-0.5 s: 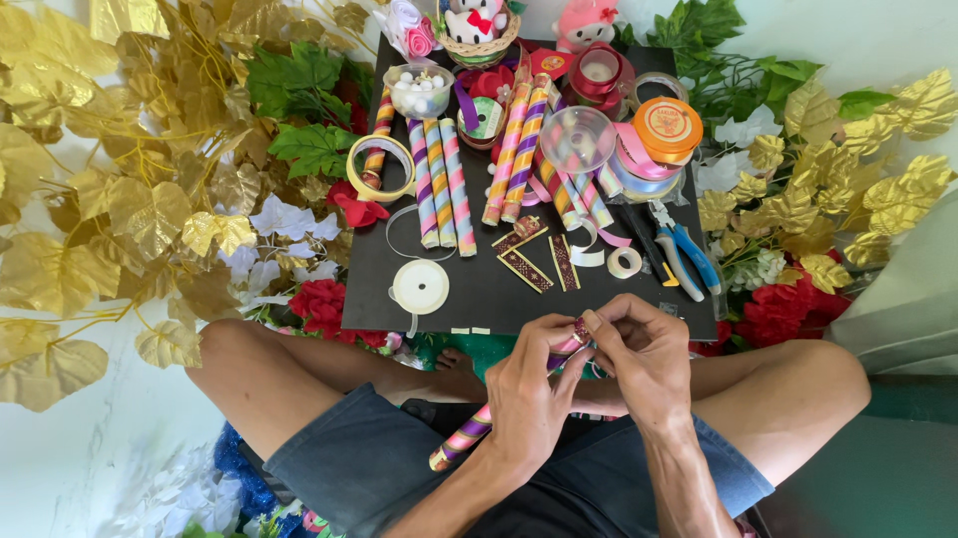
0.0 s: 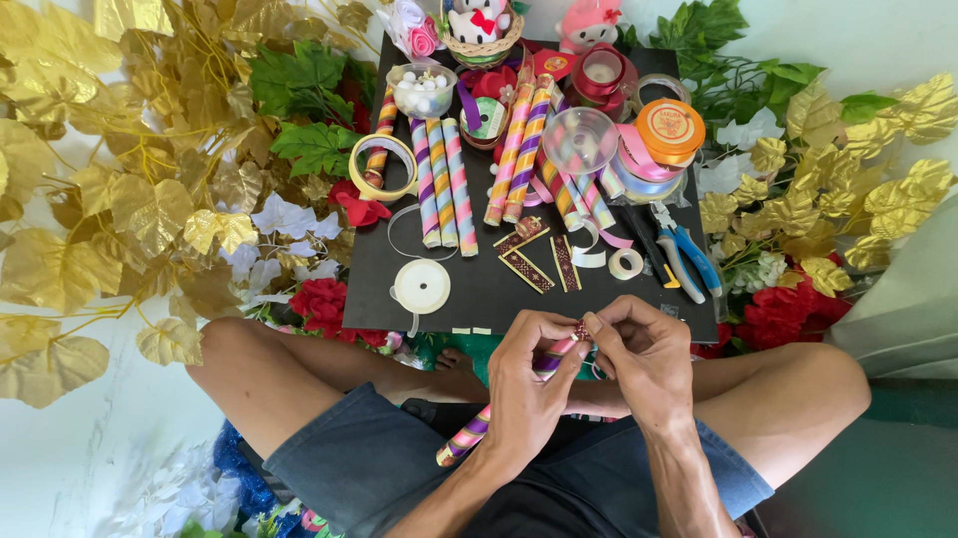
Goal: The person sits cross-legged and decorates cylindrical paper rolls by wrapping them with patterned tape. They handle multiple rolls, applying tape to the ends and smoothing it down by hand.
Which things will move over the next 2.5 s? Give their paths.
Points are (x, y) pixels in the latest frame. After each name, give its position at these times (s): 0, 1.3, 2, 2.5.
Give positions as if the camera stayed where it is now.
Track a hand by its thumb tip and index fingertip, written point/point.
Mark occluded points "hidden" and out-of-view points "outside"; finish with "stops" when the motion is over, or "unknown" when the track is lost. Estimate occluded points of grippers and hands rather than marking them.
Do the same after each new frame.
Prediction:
pink and purple striped paper roll: (510, 398) (530, 436) (540, 441) (549, 441)
left hand: (585, 341)/(570, 344) (586, 355)/(605, 356) (595, 361)/(602, 367) (592, 360)/(602, 356)
right hand: (587, 315)/(594, 340) (599, 344)/(598, 356) stops

